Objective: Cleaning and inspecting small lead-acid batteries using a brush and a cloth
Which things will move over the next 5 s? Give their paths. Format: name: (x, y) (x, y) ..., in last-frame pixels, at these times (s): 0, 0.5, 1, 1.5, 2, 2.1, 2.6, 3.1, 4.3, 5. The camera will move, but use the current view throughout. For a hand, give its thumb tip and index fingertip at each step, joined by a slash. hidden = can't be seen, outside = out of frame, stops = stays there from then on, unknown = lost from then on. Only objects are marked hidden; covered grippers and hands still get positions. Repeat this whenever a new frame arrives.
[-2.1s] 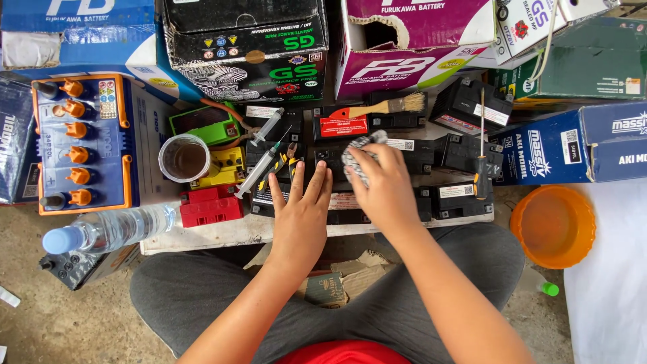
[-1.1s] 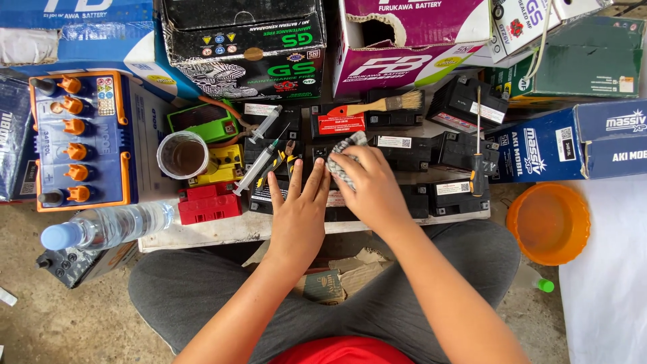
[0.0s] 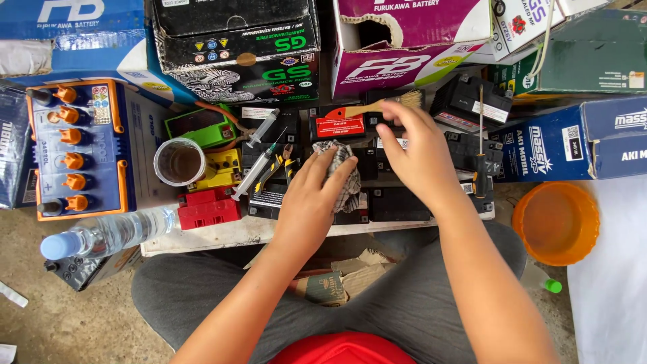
black and white checked cloth: (339, 177) (339, 176) (340, 174) (340, 192) (333, 199) (332, 200) (337, 210) (329, 256) (356, 150) (363, 132)
wooden paintbrush with red tip: (374, 106) (364, 111) (413, 142) stops
small black battery with red label: (338, 124) (338, 124) (338, 124) (337, 124) (339, 126) (338, 125) (347, 112) (344, 176) stops
left hand: (329, 190)/(356, 157) (348, 212)/(357, 157) (344, 191)/(357, 160) (337, 213)/(352, 190) (330, 222)/(344, 197) (329, 224)/(342, 197) (332, 233)/(340, 207) (328, 270)/(314, 230) (357, 195)/(316, 139) (350, 187)/(296, 128)
right hand: (380, 128)/(380, 105) (368, 110)/(362, 110) (413, 154)/(403, 154) (344, 135)/(334, 98) (338, 151)/(325, 106) (338, 149)/(324, 104) (342, 146)/(333, 80) (339, 207)/(326, 148) (386, 169)/(356, 129) (375, 162)/(363, 109)

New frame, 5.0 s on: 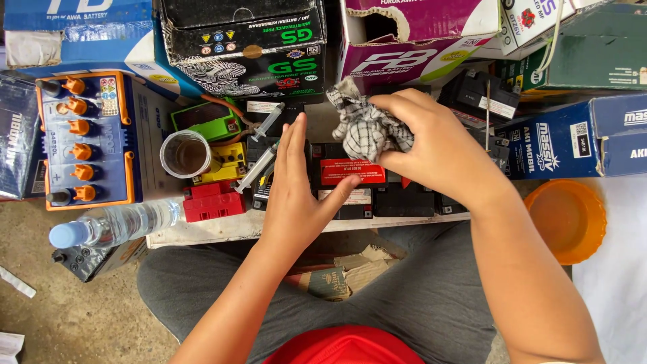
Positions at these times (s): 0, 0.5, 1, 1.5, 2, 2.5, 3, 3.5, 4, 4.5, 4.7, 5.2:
black and white checked cloth: (368, 124) (430, 84) (408, 109) (395, 93) (363, 160) (352, 156) (349, 152) (343, 148) (339, 146) (337, 151) (321, 158) (342, 160)
left hand: (355, 180)/(302, 120) (348, 182)/(307, 133) (349, 182)/(305, 129) (348, 182)/(294, 128) (349, 185)/(293, 134) (344, 180)/(298, 135) (345, 180)/(300, 141) (345, 182)/(311, 162) (334, 192)/(308, 147) (335, 190)/(305, 174) (329, 195)/(320, 149) (319, 197)/(311, 143)
right hand: (380, 154)/(369, 102) (403, 109)/(429, 69) (392, 152)/(409, 103) (390, 125)/(405, 92) (384, 185)/(367, 143) (364, 185)/(355, 142) (339, 171)/(366, 147) (343, 171)/(353, 139) (338, 167)/(350, 133) (340, 175)/(342, 138) (325, 182)/(312, 145) (346, 184)/(344, 149)

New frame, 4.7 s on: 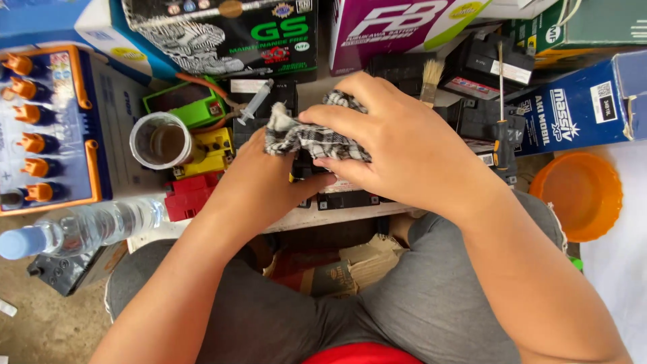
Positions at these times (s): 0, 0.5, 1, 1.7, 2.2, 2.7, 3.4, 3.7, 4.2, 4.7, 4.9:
black and white checked cloth: (318, 131) (343, 135) (331, 142) (344, 156) (343, 160) (334, 166) (356, 134) (325, 136) (328, 137) (337, 152) (347, 127)
left hand: (329, 179)/(315, 126) (318, 183)/(304, 121) (322, 183)/(305, 109) (315, 183)/(309, 119) (310, 183)/(309, 123) (287, 180)/(310, 125) (318, 183)/(308, 126) (316, 183)/(309, 128) (319, 181)/(311, 122) stops
right hand: (325, 160)/(306, 115) (349, 162)/(344, 123) (333, 174)/(323, 133) (351, 179)/(344, 148) (350, 186)/(343, 153) (343, 192)/(331, 162) (355, 157)/(359, 123) (326, 159)/(322, 130) (326, 159)/(324, 133) (336, 178)/(336, 147) (342, 147)/(349, 114)

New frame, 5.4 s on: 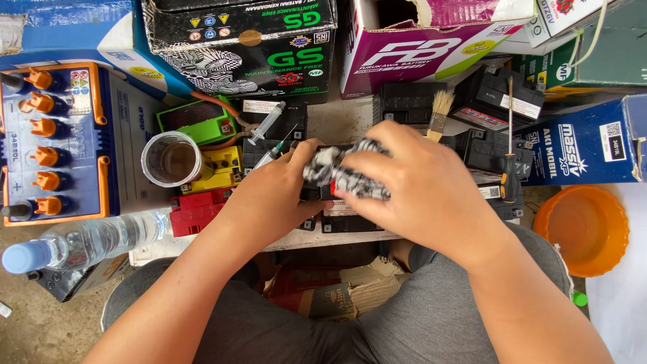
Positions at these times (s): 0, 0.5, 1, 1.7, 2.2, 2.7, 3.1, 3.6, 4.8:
black and white checked cloth: (347, 170) (366, 168) (366, 163) (332, 188) (330, 176) (439, 142) (368, 170) (452, 134) (476, 112)
left hand: (322, 205)/(321, 149) (327, 207)/(317, 150) (326, 208)/(316, 153) (314, 208)/(320, 156) (317, 207)/(318, 161) (324, 209)/(312, 155) (339, 210)/(332, 126) (360, 214)/(355, 134) (410, 210)/(404, 172)
right hand: (343, 192)/(348, 164) (364, 188)/(371, 160) (362, 185)/(370, 150) (338, 217)/(332, 188) (335, 203)/(333, 172) (418, 160)/(433, 130) (374, 206)/(370, 166) (440, 151)/(455, 116) (458, 123)/(491, 96)

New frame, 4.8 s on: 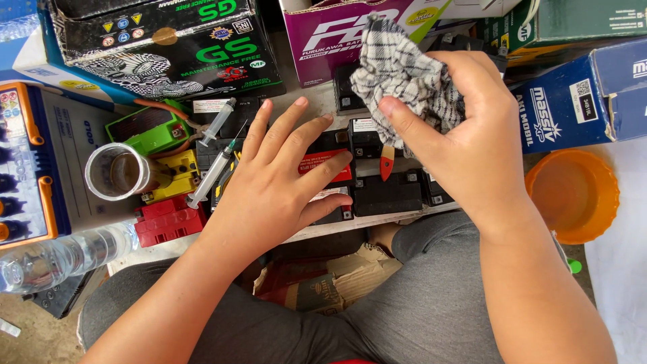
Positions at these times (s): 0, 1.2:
black and white checked cloth: (406, 86) (372, 152)
left hand: (355, 197)/(342, 158) (333, 195)/(315, 131)
right hand: (389, 100)/(419, 66) (370, 136)/(352, 121)

